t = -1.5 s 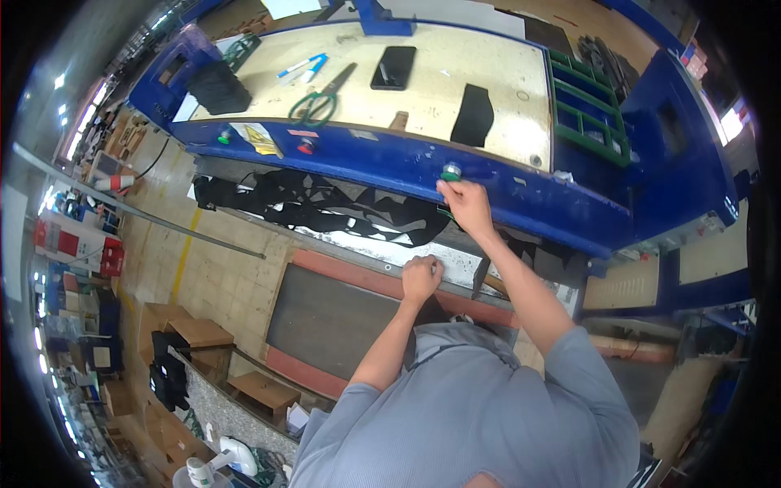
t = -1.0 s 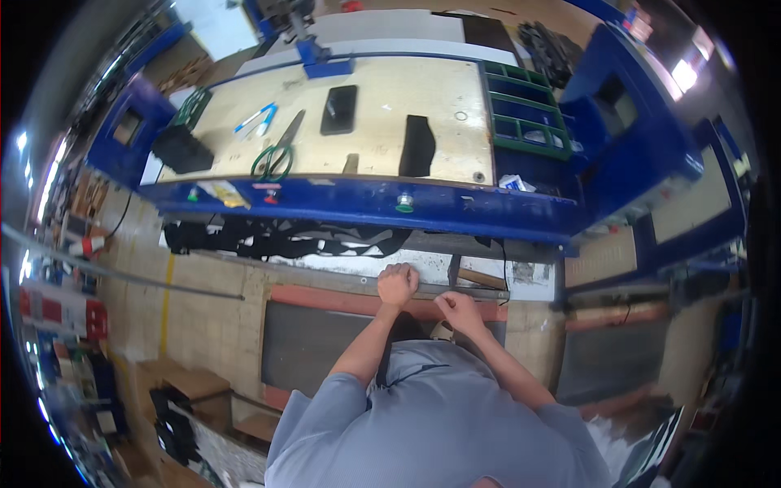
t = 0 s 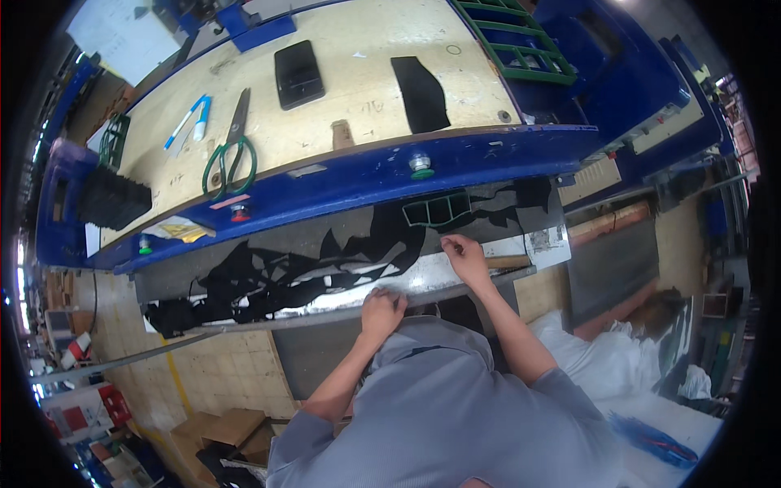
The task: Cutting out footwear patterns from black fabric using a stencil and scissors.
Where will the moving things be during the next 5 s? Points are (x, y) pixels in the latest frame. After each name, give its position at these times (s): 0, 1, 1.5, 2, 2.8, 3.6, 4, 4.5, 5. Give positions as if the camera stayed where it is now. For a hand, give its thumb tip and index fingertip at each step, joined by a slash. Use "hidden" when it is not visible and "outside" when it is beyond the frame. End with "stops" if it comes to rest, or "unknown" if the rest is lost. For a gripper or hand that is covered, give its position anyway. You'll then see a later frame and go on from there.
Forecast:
green metal cutting die stencil: (437, 210) (447, 225) (514, 241) (506, 239) (511, 232) stops
black fabric sheet: (400, 232) (424, 182) (427, 192) (415, 197) (431, 198) (436, 198) (432, 198) (436, 204) (416, 208)
grey sliding cutting board: (342, 262) (344, 233) stops
left hand: (404, 298)/(397, 299) (419, 236)/(408, 244) (427, 238)/(420, 222) (433, 237)/(429, 224) (438, 234)/(433, 219) (455, 227)/(454, 209) (454, 222)/(453, 216) (407, 220)/(403, 216) (389, 233)/(387, 227)
right hand: (442, 244)/(443, 242) (431, 213)/(433, 234) (496, 233)/(502, 255) (495, 230)/(498, 249) (472, 238)/(477, 233) (466, 243)/(469, 234) (467, 242)/(469, 233) (450, 224)/(455, 210) (425, 215)/(426, 197)

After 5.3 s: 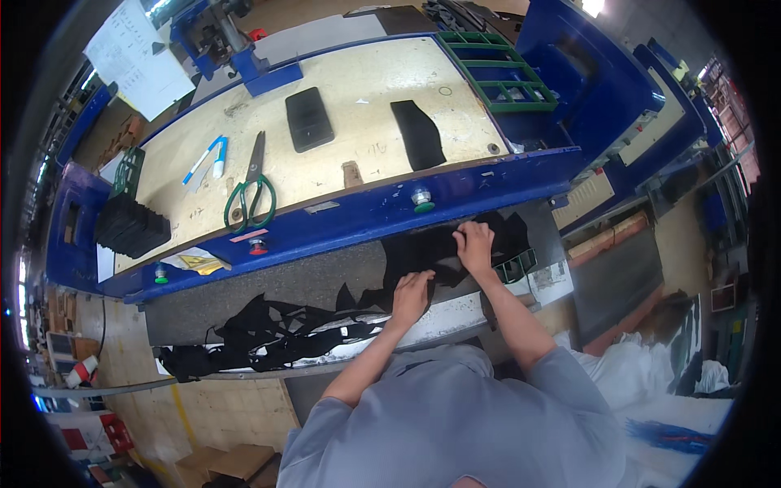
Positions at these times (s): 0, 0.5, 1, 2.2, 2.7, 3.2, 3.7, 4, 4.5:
green-handled scissors: (253, 183) (253, 183) (253, 183) (260, 168) (469, 238) (485, 296) (469, 301) (459, 289) (451, 288)
black fabric sheet: (433, 251) (429, 254) (402, 275) (416, 264) (422, 260) (430, 259) (426, 260) (422, 260) (428, 263)
left hand: (427, 287)/(432, 274) (435, 276)/(443, 284) (439, 258)/(438, 257) (433, 264)/(428, 267) (431, 267)/(420, 273) (427, 270)/(415, 278) (425, 281)/(412, 270) (423, 278)/(413, 267) (432, 284)/(429, 285)
right hand: (454, 238)/(457, 232) (451, 277)/(454, 268) (377, 255)/(379, 245) (289, 180)/(277, 160) (458, 247)/(450, 211) (494, 318)/(478, 300) (468, 302)/(462, 311) (462, 292)/(457, 301) (452, 292)/(447, 296)

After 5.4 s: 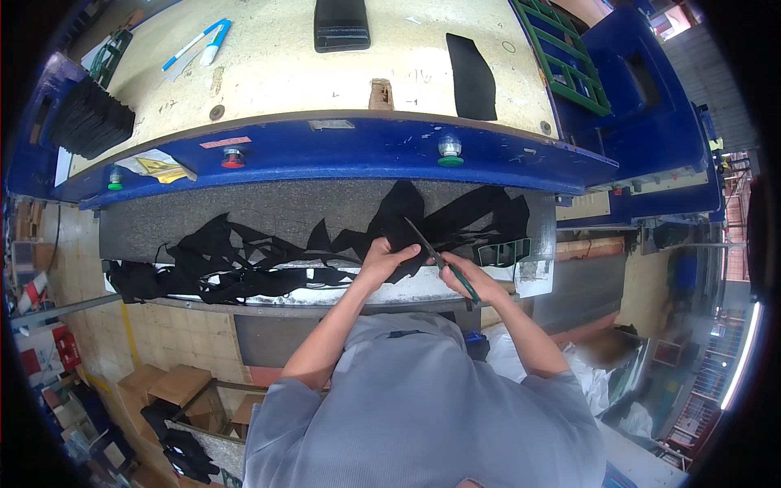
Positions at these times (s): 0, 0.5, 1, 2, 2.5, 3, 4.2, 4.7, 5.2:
green-handled scissors: (441, 260) (440, 264) (440, 263) (436, 267) (432, 270) (430, 269) (553, 126) stops
cut black fabric pattern piece: hidden hidden hidden (401, 249) (404, 252) (405, 252) (429, 177) (502, 175) (457, 71)
left hand: (419, 245)/(415, 253) (419, 250)/(419, 251) (420, 251)/(422, 253) (414, 240)/(413, 245) (411, 245)/(412, 247) (413, 251)/(413, 255) (410, 147)/(434, 131) (506, 199)/(507, 175) (455, 46)/(436, 47)
right hand: (439, 270)/(432, 264) (437, 274)/(434, 266) (436, 273)/(432, 268) (437, 274)/(427, 275) (432, 277)/(423, 278) (431, 276)/(424, 282) (459, 222)/(456, 216) (497, 190)/(506, 164) (472, 97)/(481, 84)

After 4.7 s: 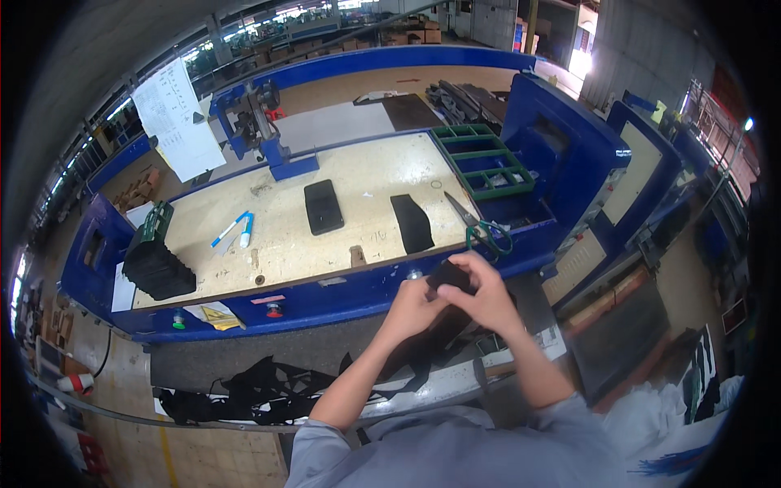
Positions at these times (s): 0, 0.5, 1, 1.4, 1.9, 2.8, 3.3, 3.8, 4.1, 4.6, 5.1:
green metal cutting die stencil: (507, 341) (507, 341) (507, 341) (507, 341) (507, 341) (499, 344) (460, 330) (438, 320) (436, 322) (451, 316) (450, 316)
black fabric sheet: (427, 344) (427, 344) (427, 344) (430, 343) (416, 334) (414, 339) (408, 343) (424, 337) stops
cut black fabric pattern piece: (447, 281) (410, 220) (415, 224) stops
left hand: (454, 295)/(453, 279) (404, 202)/(393, 207) (396, 192)/(382, 183) (397, 350)/(390, 343) (380, 365)/(374, 353) (362, 349)/(351, 339) (367, 371)/(347, 344) (380, 355)/(375, 339) (421, 338)/(411, 319) (438, 332)/(427, 311) (434, 333)/(422, 314)
right hand: (443, 292)/(444, 273) (421, 236)/(427, 223) (436, 253)/(442, 244) (457, 335)/(453, 323) (463, 309)/(466, 303) (509, 357)/(503, 330) (474, 344)/(467, 315) (463, 323)/(462, 295) (462, 325)/(464, 313) (476, 318)/(481, 311) (476, 315)/(481, 308)

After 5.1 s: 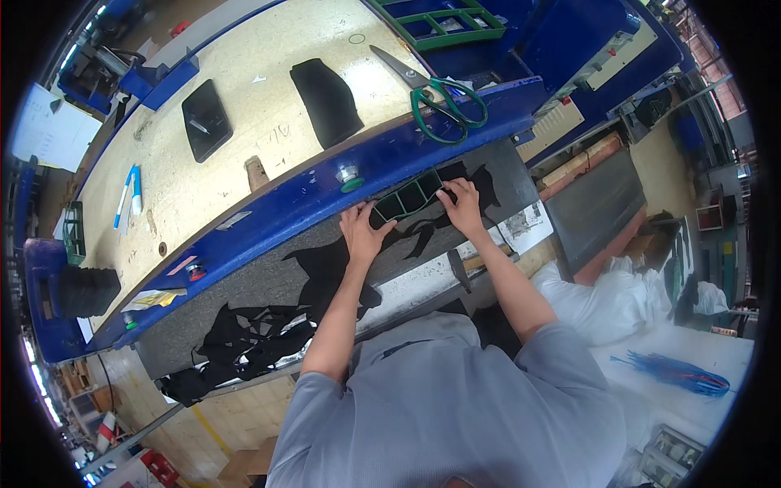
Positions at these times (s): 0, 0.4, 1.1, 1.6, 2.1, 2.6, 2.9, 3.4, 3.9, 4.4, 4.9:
green metal cutting die stencil: (408, 199) (409, 198) (412, 196) (413, 196) (411, 193) (411, 193) (411, 193) (411, 193) (411, 193) (428, 212) (426, 209)
black fabric sheet: (390, 224) (390, 224) (390, 224) (390, 224) (390, 224) (390, 224) (390, 224) (390, 224) (390, 224) (383, 247) (375, 245)
grey sliding cutting board: (332, 261) (332, 261) (332, 261) (332, 261) (332, 261) (319, 260) (307, 270) (318, 257) (325, 273) (319, 286) (319, 286)
left hand: (392, 223)/(373, 203) (393, 221)/(374, 201) (396, 221)/(377, 199) (398, 222)/(379, 200) (365, 259)/(355, 246) (347, 278)/(340, 290) (340, 271)/(336, 280) (338, 282)/(335, 282) (374, 276)/(367, 285) (387, 244)/(382, 256) (383, 244)/(378, 256)
right hand: (439, 193)/(444, 184) (438, 195)/(443, 184) (440, 194)/(445, 184) (442, 195)/(447, 186) (451, 209)/(455, 198) (320, 223)/(341, 229) (385, 267)/(391, 261) (387, 268)/(391, 261) (403, 258)/(404, 251) (410, 216)/(417, 224) (411, 214)/(416, 221)

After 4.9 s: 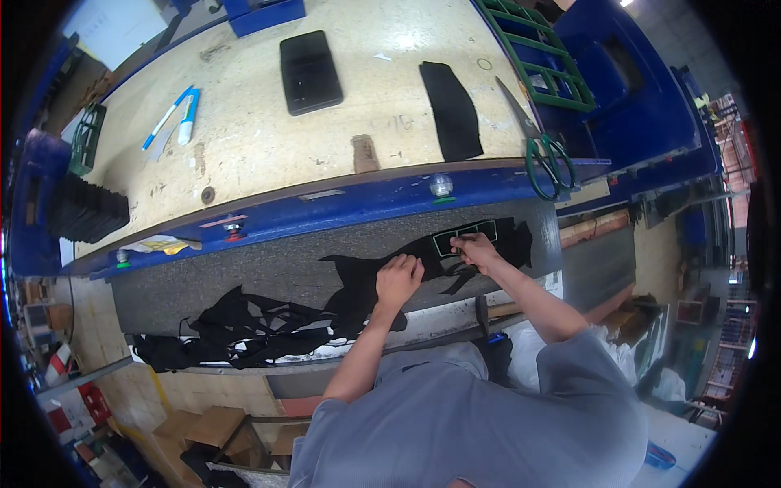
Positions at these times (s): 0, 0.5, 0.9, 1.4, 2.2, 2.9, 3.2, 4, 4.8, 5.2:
green metal cutting die stencil: (465, 238) (468, 238) (469, 237) (476, 235) (464, 237) (461, 235) (466, 237) (466, 238) (538, 264) (514, 272)
black fabric sheet: (409, 257) (399, 256) (411, 253) (389, 266) (404, 267) (404, 267) (404, 267) (424, 257) (445, 253) (447, 249)
wooden-handled hammer: (498, 311) (498, 311) (498, 311) (498, 311) (496, 313) (589, 299) (489, 326) (483, 312) (493, 308) (493, 308)
left hand: (420, 260)/(411, 269) (422, 258)/(416, 265) (422, 257)/(416, 263) (426, 260)/(421, 262) (444, 244)/(428, 253) (431, 240)/(428, 248) (434, 243)/(426, 242) (424, 256)/(416, 263) (450, 244)/(444, 235) (458, 242)/(451, 234)
right hand: (450, 238)/(451, 246) (460, 236)/(456, 241) (450, 225)/(453, 242) (460, 224)/(464, 241) (497, 326)/(497, 312) (561, 312)/(560, 314) (471, 337)/(473, 346) (477, 295)/(483, 269) (533, 253)/(530, 273) (493, 273)/(498, 289)

